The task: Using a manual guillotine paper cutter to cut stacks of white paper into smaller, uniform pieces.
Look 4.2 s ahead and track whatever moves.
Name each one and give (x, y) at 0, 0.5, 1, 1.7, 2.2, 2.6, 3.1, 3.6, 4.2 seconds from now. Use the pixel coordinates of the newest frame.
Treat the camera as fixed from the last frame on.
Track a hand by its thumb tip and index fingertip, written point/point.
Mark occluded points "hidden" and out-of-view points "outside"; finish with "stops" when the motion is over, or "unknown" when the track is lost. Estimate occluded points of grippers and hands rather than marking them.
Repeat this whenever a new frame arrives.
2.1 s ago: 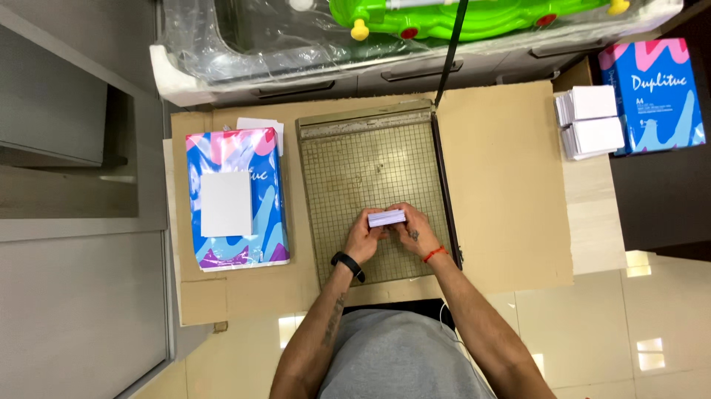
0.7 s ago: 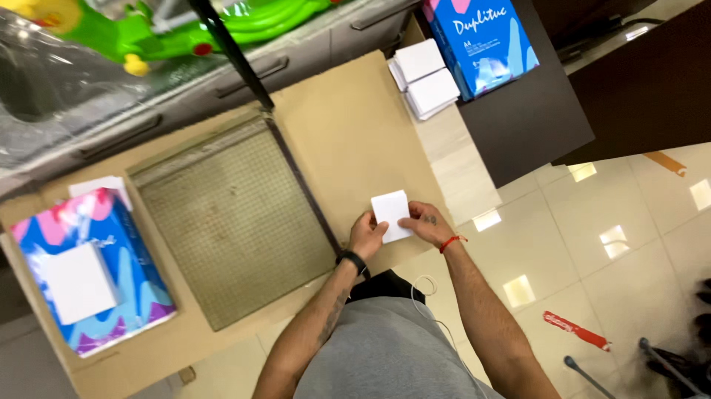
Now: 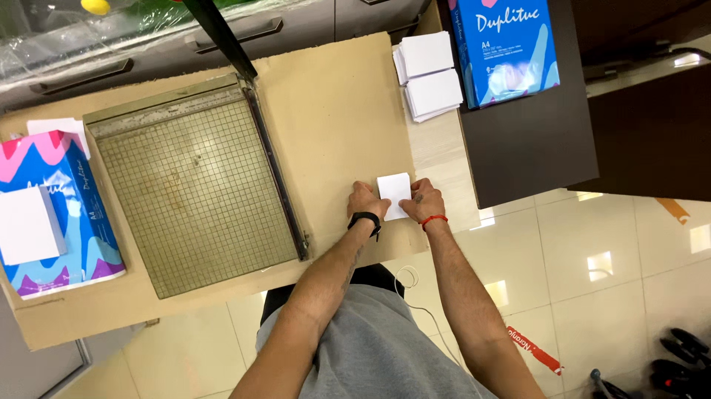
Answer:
small stack of cut white paper: (394, 195) (396, 194) (383, 209) stops
thin batch of white paper sheets: (27, 225) (27, 225) (27, 225) (27, 225) (27, 225) (34, 212) (21, 214) (31, 212) (24, 212)
left hand: (386, 201)/(369, 190) (386, 201)/(370, 191) (364, 237)/(368, 225) (128, 288)/(126, 277) (79, 299)/(76, 293) (72, 297)/(72, 292) (76, 300)/(76, 294) (76, 303)/(75, 297) (27, 252)/(7, 246)
right hand: (401, 204)/(413, 190) (403, 203)/(416, 189) (387, 214)/(387, 211) (133, 265)/(132, 259) (57, 259)/(31, 227) (72, 244)/(45, 219) (53, 249)/(30, 218) (48, 230)/(25, 208) (52, 228)/(44, 201)

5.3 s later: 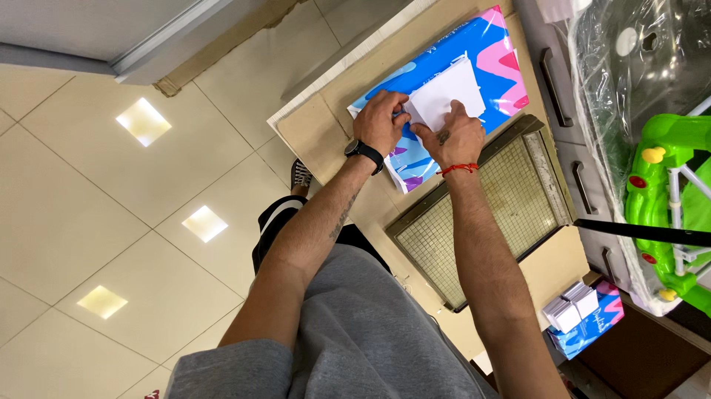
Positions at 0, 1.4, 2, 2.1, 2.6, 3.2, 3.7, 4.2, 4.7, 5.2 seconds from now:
thin batch of white paper sheets: (444, 98) (446, 98) (488, 162) (478, 204) (473, 269) (469, 264) (471, 282) (469, 270) (478, 288) (479, 292)
left hand: (410, 114)/(406, 100) (411, 112)/(409, 98) (429, 151)/(433, 113) (443, 192)/(445, 142) (453, 250)/(461, 249) (452, 256)/(462, 246) (447, 272)/(458, 269) (451, 266)/(462, 268) (460, 284)/(469, 285) (454, 285)/(463, 285)
right hand: (413, 124)/(455, 104) (437, 125)/(448, 106) (497, 188)/(503, 192) (485, 218)/(492, 216) (475, 277)/(481, 275) (478, 274)/(481, 271) (485, 300)/(489, 292) (481, 297)/(480, 290) (489, 289)/(483, 279) (495, 294)/(488, 288)

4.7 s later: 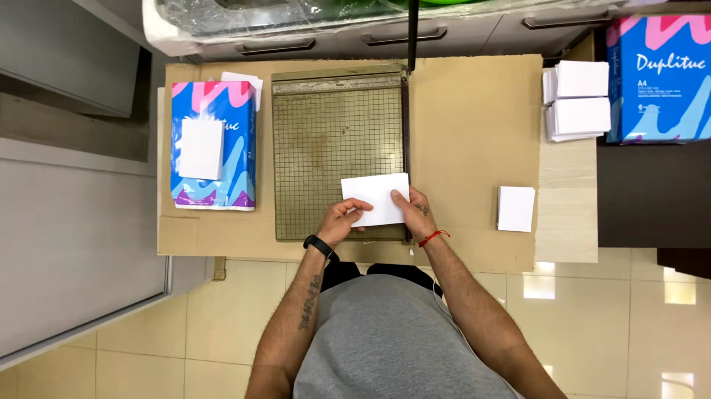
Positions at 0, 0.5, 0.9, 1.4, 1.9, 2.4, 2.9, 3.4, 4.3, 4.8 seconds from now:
thin batch of white paper sheets: (375, 199) (372, 202) (378, 201) (374, 202) (374, 202) (364, 206) (362, 222) (368, 206) (411, 119) (415, 115)
left hand: (362, 212)/(372, 205) (363, 217)/(371, 209) (352, 195)/(336, 188) (349, 192)/(353, 191) (350, 191)/(349, 185) (346, 208)/(356, 201) (336, 215)/(348, 219) (350, 214)/(362, 210) (388, 122)/(387, 105) (394, 120)/(392, 103)
right hand: (390, 189)/(387, 187) (380, 189)/(379, 191) (387, 189)/(387, 190) (380, 191)/(383, 195) (380, 189)/(382, 192) (375, 194)/(381, 199) (377, 213)/(376, 225) (396, 204)/(394, 210) (430, 125)/(431, 128) (432, 116)/(432, 119)

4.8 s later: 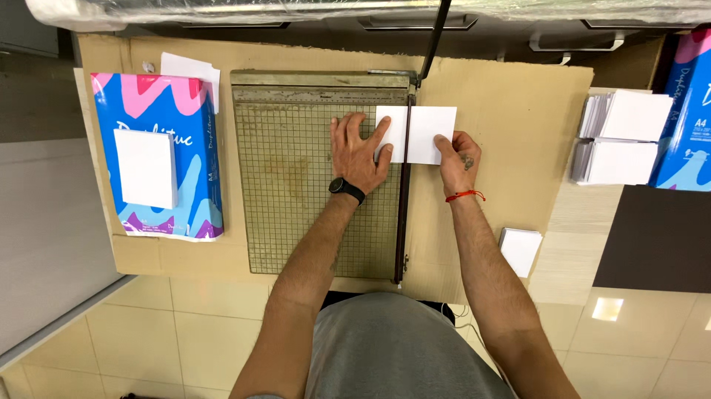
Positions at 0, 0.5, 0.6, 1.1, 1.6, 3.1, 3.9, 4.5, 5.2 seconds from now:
black guillotine blade arm: (434, 39) (434, 39) (434, 39) (434, 39) (434, 39) (421, 219) (430, 210) (502, 27) (454, 4)
left hand: (389, 142)/(387, 120) (389, 141)/(388, 118) (389, 141)/(388, 118) (392, 140)/(392, 116) (392, 142)/(399, 114) (407, 149)/(409, 115) (405, 151)/(408, 117) (397, 147)/(393, 112) (377, 141)/(391, 117)
right hand: (435, 135)/(436, 138) (434, 135)/(436, 136) (436, 134)/(437, 135) (442, 143)/(447, 145) (511, 78)/(525, 47) (397, 356)/(428, 321) (409, 335)/(427, 307) outside outside

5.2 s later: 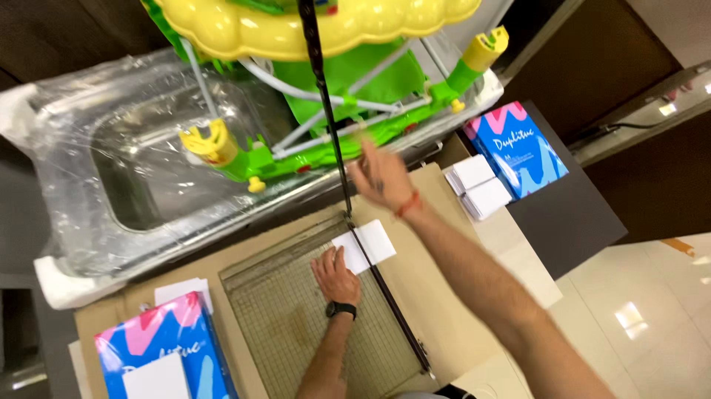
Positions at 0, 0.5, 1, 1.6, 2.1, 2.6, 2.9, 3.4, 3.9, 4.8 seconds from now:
thin batch of white paper sheets: (363, 247) (370, 248) (374, 237) stops
thin batch of white paper sheets: (156, 379) (156, 379) (156, 379) (156, 379) (156, 379) (156, 379) (156, 379) (146, 394) (152, 385) (157, 376)
left hand: (341, 264)/(342, 243) (356, 266)/(348, 250) (355, 262)/(345, 247) (364, 369)/(363, 383) outside outside outside outside outside outside
right hand: (344, 165)/(353, 144) (378, 257)/(379, 257) (406, 271)/(414, 278) (379, 340)/(381, 333) outside outside/(160, 398) outside/(169, 391) outside/(155, 397) outside/(152, 397) (170, 392)/(152, 386)

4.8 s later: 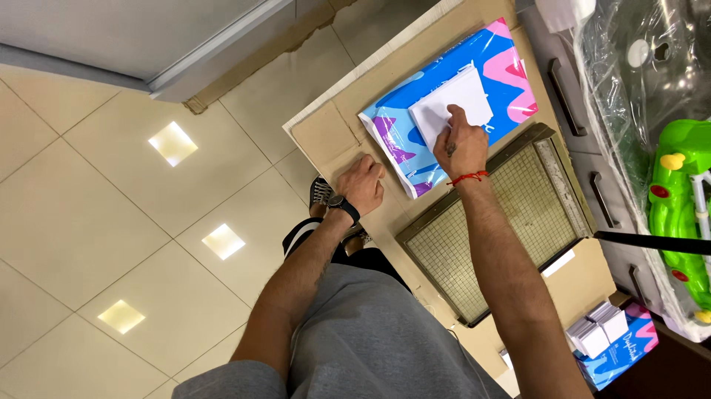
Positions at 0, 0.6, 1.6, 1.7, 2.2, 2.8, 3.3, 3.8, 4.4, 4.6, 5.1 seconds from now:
thin batch of white paper sheets: (451, 107) (450, 106) (496, 124) (509, 159) (480, 280) (484, 279) (506, 295) (496, 287) (504, 301) (502, 298) (476, 277)
left hand: (378, 183)/(378, 178) (377, 183)/(377, 179) (376, 188)/(378, 179) (388, 195)/(394, 184) (468, 260)/(478, 262) (475, 267)/(483, 262) (477, 274)/(488, 270) (485, 286)/(491, 283) (491, 300)/(499, 298) (484, 295)/(492, 295) (464, 277)/(473, 277)
right hand: (447, 130)/(449, 109) (422, 134)/(451, 109) (501, 140)/(505, 134) (528, 190)/(526, 190) (487, 293)/(493, 290) (490, 290)/(495, 285) (517, 318)/(518, 314) (531, 329)/(553, 322) (522, 305)/(517, 300) (522, 304)/(516, 299) (493, 298)/(488, 295)

